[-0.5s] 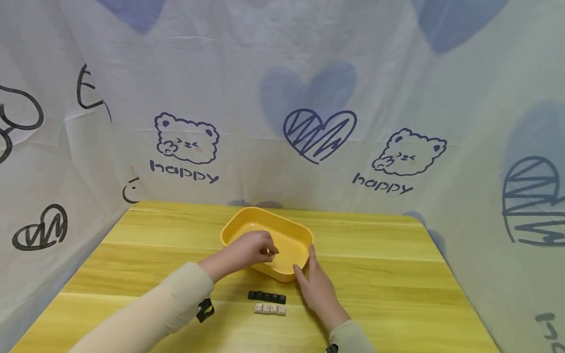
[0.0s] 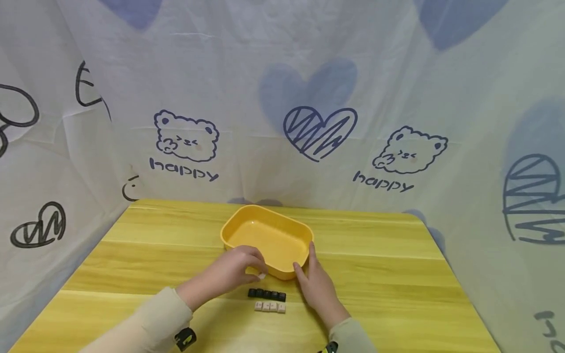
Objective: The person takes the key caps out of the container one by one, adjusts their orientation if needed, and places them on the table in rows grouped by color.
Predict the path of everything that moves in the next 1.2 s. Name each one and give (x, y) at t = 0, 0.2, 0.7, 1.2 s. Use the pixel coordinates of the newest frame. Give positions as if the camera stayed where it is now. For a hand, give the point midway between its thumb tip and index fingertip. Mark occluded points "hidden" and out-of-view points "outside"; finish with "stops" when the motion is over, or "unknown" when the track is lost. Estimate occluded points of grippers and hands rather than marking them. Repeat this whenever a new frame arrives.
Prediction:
white key cap: (261, 277) (256, 283) (249, 294) (247, 304)
left hand: (263, 271) (258, 279) (247, 288) (247, 299)

